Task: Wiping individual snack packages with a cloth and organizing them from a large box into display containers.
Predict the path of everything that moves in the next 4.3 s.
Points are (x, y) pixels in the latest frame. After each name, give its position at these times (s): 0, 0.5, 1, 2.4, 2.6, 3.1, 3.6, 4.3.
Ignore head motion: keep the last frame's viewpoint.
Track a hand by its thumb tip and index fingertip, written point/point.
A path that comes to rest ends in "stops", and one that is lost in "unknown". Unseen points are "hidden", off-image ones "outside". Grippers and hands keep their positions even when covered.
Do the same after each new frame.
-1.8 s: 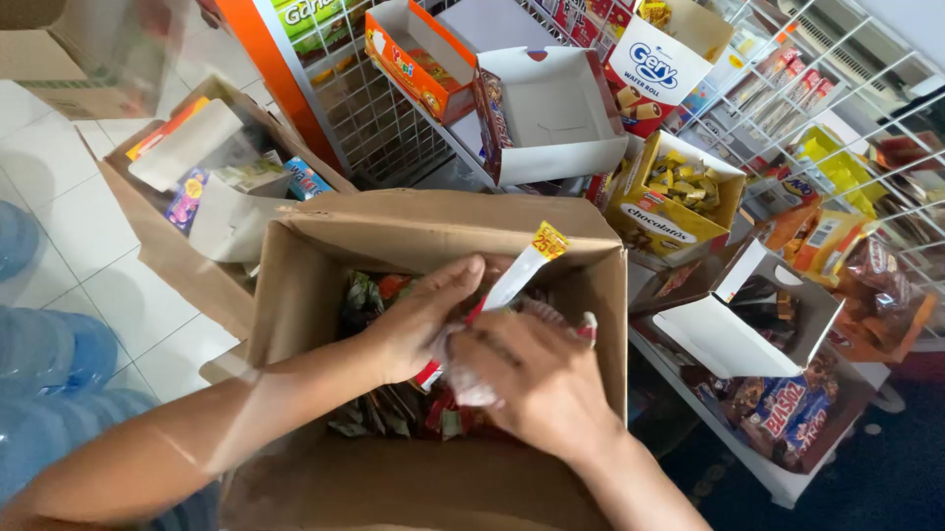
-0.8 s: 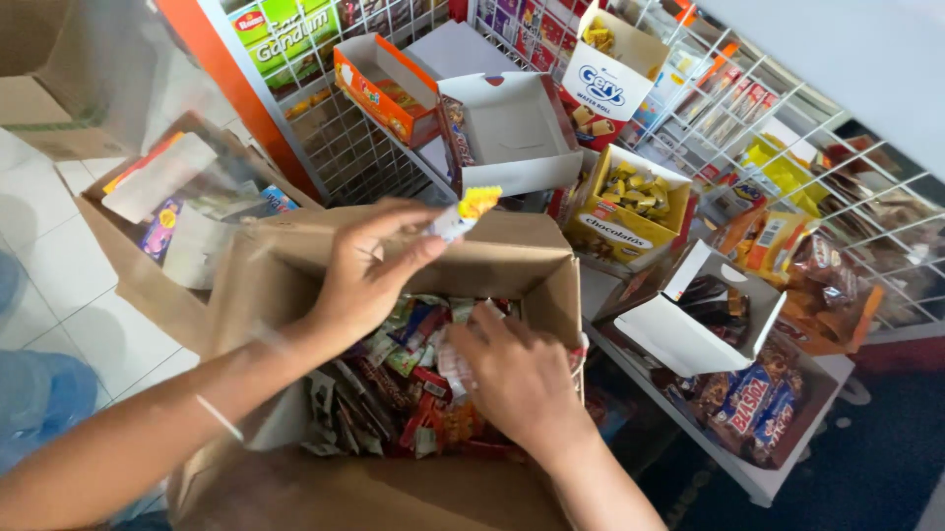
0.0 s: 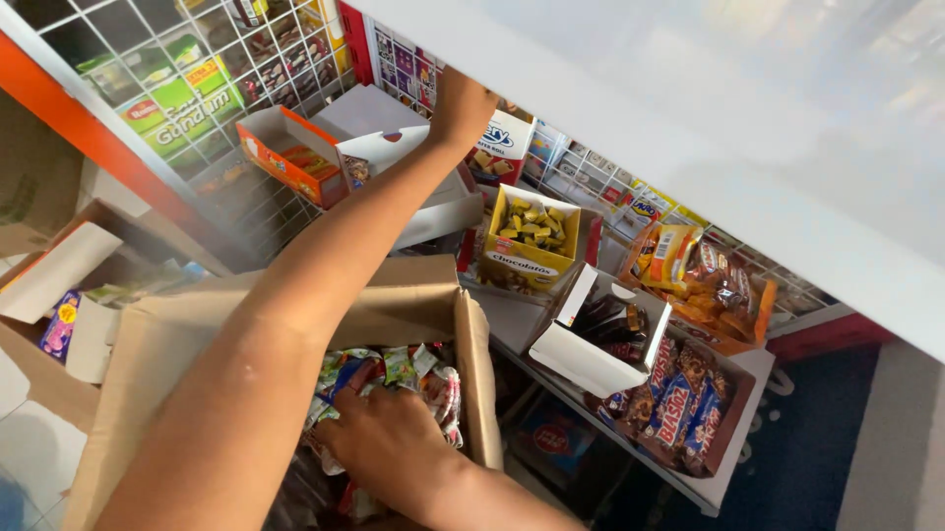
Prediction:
red and white checkered cloth: (443, 401) (440, 405) (455, 405) (410, 395) (401, 396) (391, 394) (368, 373) (330, 349)
white and red wafer stick pack with yellow end: (443, 141) (473, 109) (494, 85) hidden hidden hidden hidden hidden
brown Big Rolls wafer pack: hidden hidden hidden hidden hidden hidden (319, 415) (341, 274)
left hand: (502, 81)/(500, 66) (501, 95)/(494, 80) (483, 73)/(480, 63) (369, 452)/(375, 450) (341, 452)/(347, 446) (336, 439)/(340, 437) (346, 424)/(344, 400) (324, 248)/(364, 261)
right hand: (347, 441)/(338, 428) (367, 496)/(349, 440) (359, 444)/(356, 435) (423, 388)/(415, 374) (418, 391)/(406, 377) (414, 383)/(400, 367) (401, 372)/(374, 346) (331, 339)/(303, 317)

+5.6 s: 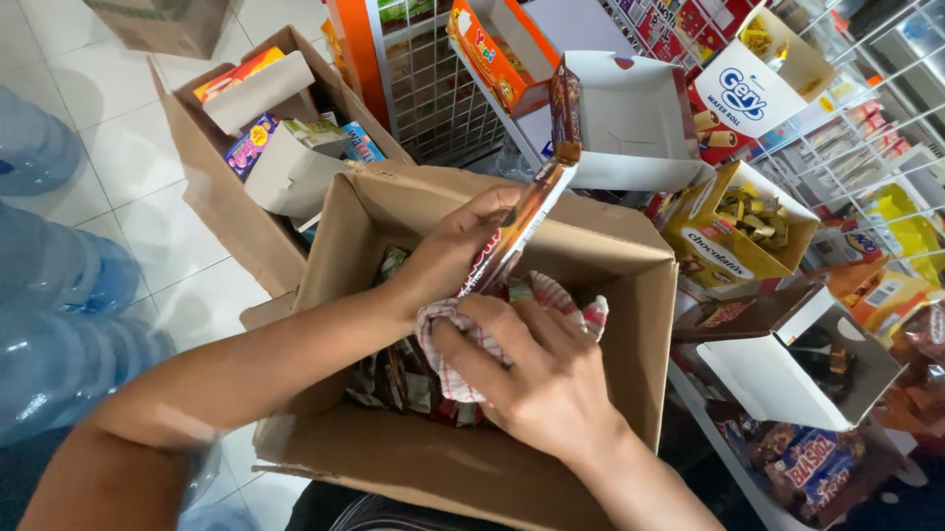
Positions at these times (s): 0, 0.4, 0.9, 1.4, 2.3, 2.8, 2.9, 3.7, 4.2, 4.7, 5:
red and white checkered cloth: (461, 351) (532, 294) (532, 300) (591, 267) (487, 350) (512, 306) (563, 270) (492, 327) (546, 380) (540, 370) (539, 369)
brown Big Rolls wafer pack: (506, 243) (504, 267) (507, 263) (518, 280) (494, 275) (485, 270) (481, 280) (456, 259) (899, 357) (873, 312) (834, 299)
left hand: (511, 228)/(538, 200) (522, 232)/(555, 217) (506, 213)/(541, 224) (535, 250)/(557, 215) (507, 227)/(530, 220) (497, 221)/(532, 229) (493, 230)/(526, 243) (469, 192)/(512, 216) (870, 401)/(942, 323) (832, 352)/(888, 343) (786, 321)/(802, 315)
right hand: (478, 362)/(444, 329) (530, 305)/(525, 270) (535, 303)/(528, 260) (599, 279)/(612, 226) (498, 360)/(481, 312) (515, 318)/(520, 270) (547, 281)/(574, 229) (504, 341)/(489, 306) (454, 387)/(462, 355) (447, 373)/(440, 343) (443, 366)/(428, 324)

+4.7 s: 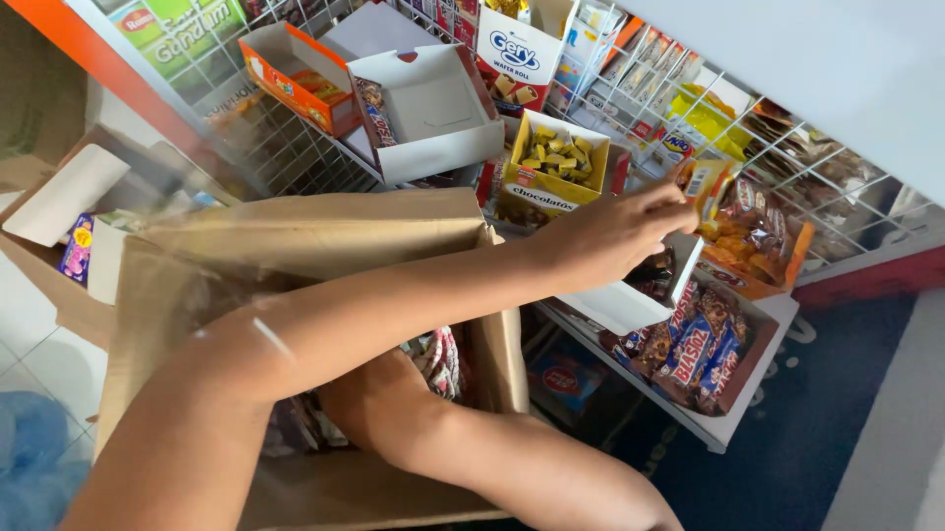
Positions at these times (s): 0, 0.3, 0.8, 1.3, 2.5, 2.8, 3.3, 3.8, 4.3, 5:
red and white checkered cloth: (437, 361) (437, 361) (452, 343) (471, 337) (402, 273) (427, 213) (378, 228) (356, 242) (351, 269) (468, 233)
brown Big Rolls wafer pack: hidden hidden hidden hidden hidden (388, 255) (395, 216) (375, 178) (354, 198) (330, 241)
left hand: (663, 246)/(695, 222) (637, 232)/(646, 222) (637, 245)/(626, 243) (371, 392)/(363, 373) (392, 349)/(393, 331) (361, 269)/(349, 246) (296, 215)/(361, 213) (257, 216)/(319, 214) (235, 233)/(315, 210) (242, 280)/(271, 244)
right hand: (342, 400)/(330, 375) (337, 395)/(312, 361) (386, 377)/(370, 348) (428, 326)/(424, 302) (424, 279)/(407, 263) (427, 213)/(416, 170) (386, 235)/(370, 190) (372, 236)/(354, 206) (374, 272)/(344, 233) (476, 213)/(481, 163)

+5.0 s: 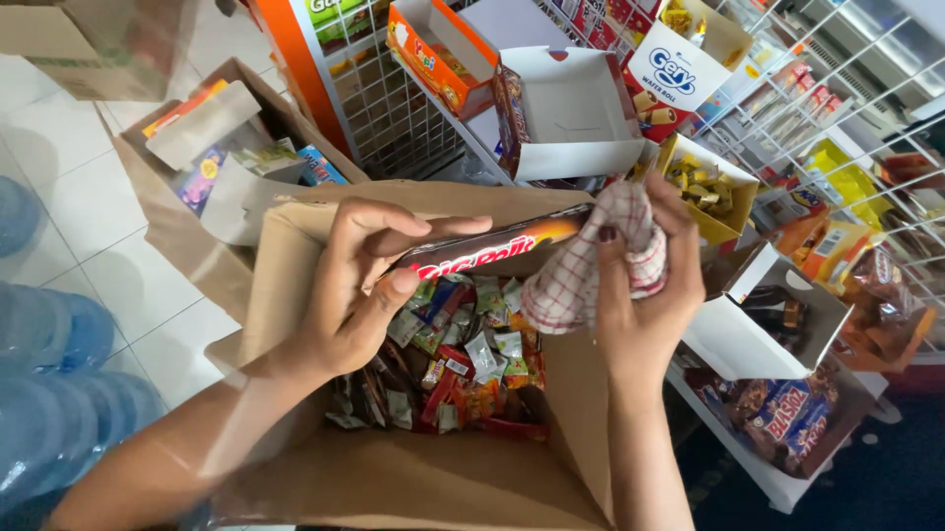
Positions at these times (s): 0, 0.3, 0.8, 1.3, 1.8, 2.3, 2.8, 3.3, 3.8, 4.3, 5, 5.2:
red and white checkered cloth: (602, 263) (482, 334) (442, 352) (428, 394) (480, 335) (532, 295) (529, 284) (444, 360) (508, 354) (513, 347) (550, 338) (534, 335)
brown Big Rolls wafer pack: (487, 251) (358, 192) (453, 257) (463, 279) (454, 309) (466, 318) (454, 316) (394, 259) (776, 320) (761, 282) hidden hidden
left hand: (403, 276)/(422, 240) (304, 175)/(330, 156) (432, 231)/(455, 236) (449, 250)/(472, 232) (456, 256)/(486, 246) (474, 271)/(510, 261) (464, 258)/(491, 275) (364, 201)/(435, 216) (763, 337)/(799, 296) (775, 281)/(771, 265) (749, 267)/(746, 257) (571, 374)/(577, 341)
right hand: (613, 243)/(639, 196) (476, 338)/(478, 295) (441, 359)/(424, 331) (440, 399)/(409, 370) (483, 341)/(493, 313) (534, 272)/(555, 247) (523, 281)/(535, 240) (457, 376)/(431, 340) (411, 357)/(405, 333) (424, 368)/(402, 331) (463, 332)/(449, 307) (481, 319)/(474, 295)

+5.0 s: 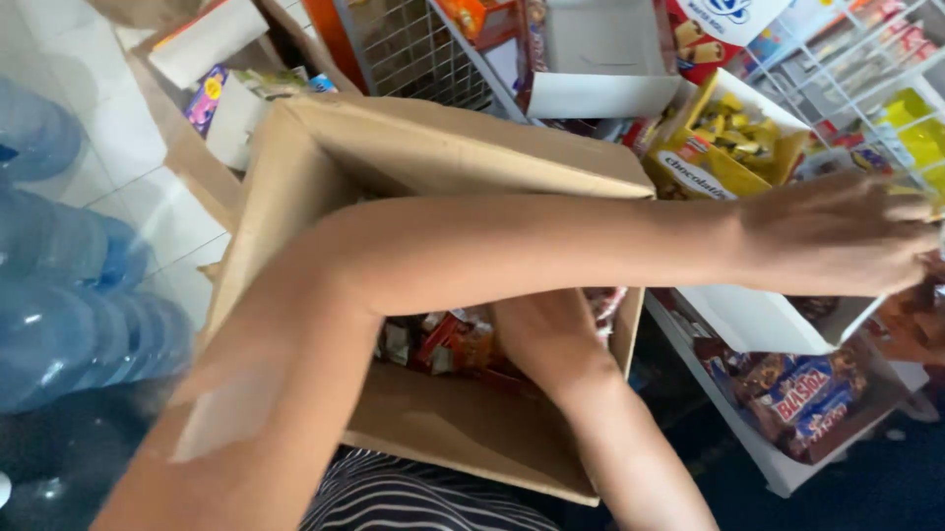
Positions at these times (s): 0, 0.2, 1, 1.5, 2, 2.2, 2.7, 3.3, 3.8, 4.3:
red and white checkered cloth: (602, 307) (586, 302) (517, 282) (542, 234) (784, 60) (606, 136) (583, 171) (574, 195) (600, 213) (462, 294)
brown Big Rolls wafer pack: hidden hidden hidden (487, 267) (527, 148) (512, 186) (528, 163) (520, 171) (507, 229) (512, 161)
left hand: (845, 248)/(843, 236) (635, 346)/(645, 310) (447, 317)/(448, 311) (456, 275)/(465, 247) (509, 146)/(542, 147) (513, 149)/(548, 145) (500, 136)/(548, 114) (501, 142)/(543, 133) (522, 187)/(555, 139) (479, 141)/(515, 116)
right hand: (510, 292)/(496, 264) (531, 279)/(525, 254) (541, 278)/(534, 266) (546, 243)/(553, 200) (776, 83)/outside (608, 132)/(636, 64) (565, 196)/(586, 116) (563, 184)/(594, 128) (570, 201)/(607, 149) (479, 299)/(458, 255)

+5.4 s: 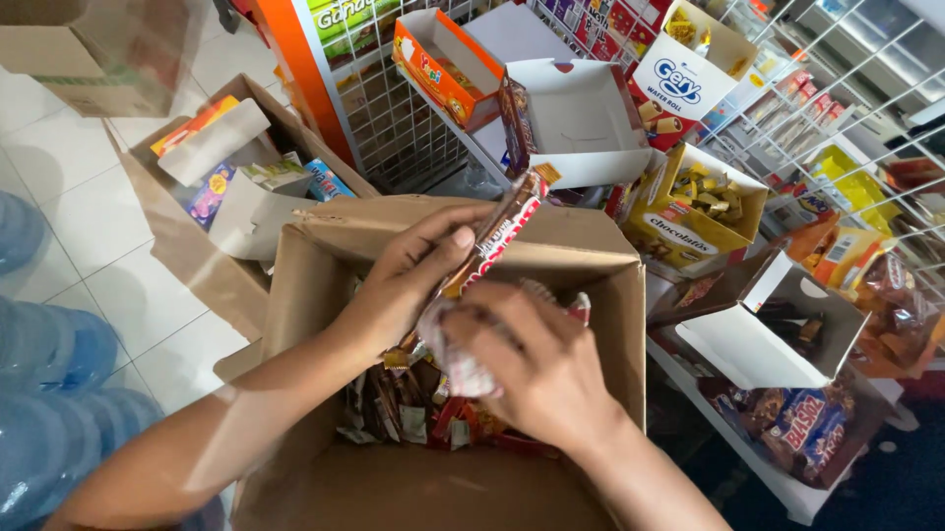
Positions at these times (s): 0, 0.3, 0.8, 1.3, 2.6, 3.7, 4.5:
red and white checkered cloth: (461, 351) (555, 281) (486, 320) (570, 373) (534, 380) (591, 365) (459, 440)
brown Big Rolls wafer pack: (475, 263) (482, 279) (462, 280) (518, 270) hidden hidden hidden
left hand: (472, 238)/(503, 217) (480, 249)/(517, 249) (464, 251)/(493, 236) (509, 286)/(519, 218) (772, 259)/(786, 249) (427, 354)/(429, 339) (410, 321)/(408, 315)
right hand: (477, 351)/(464, 308) (550, 282)/(567, 241) (497, 327)/(493, 295) (471, 377)/(467, 367) (444, 392)/(424, 350) (500, 356)/(490, 340) (384, 397)/(379, 383)

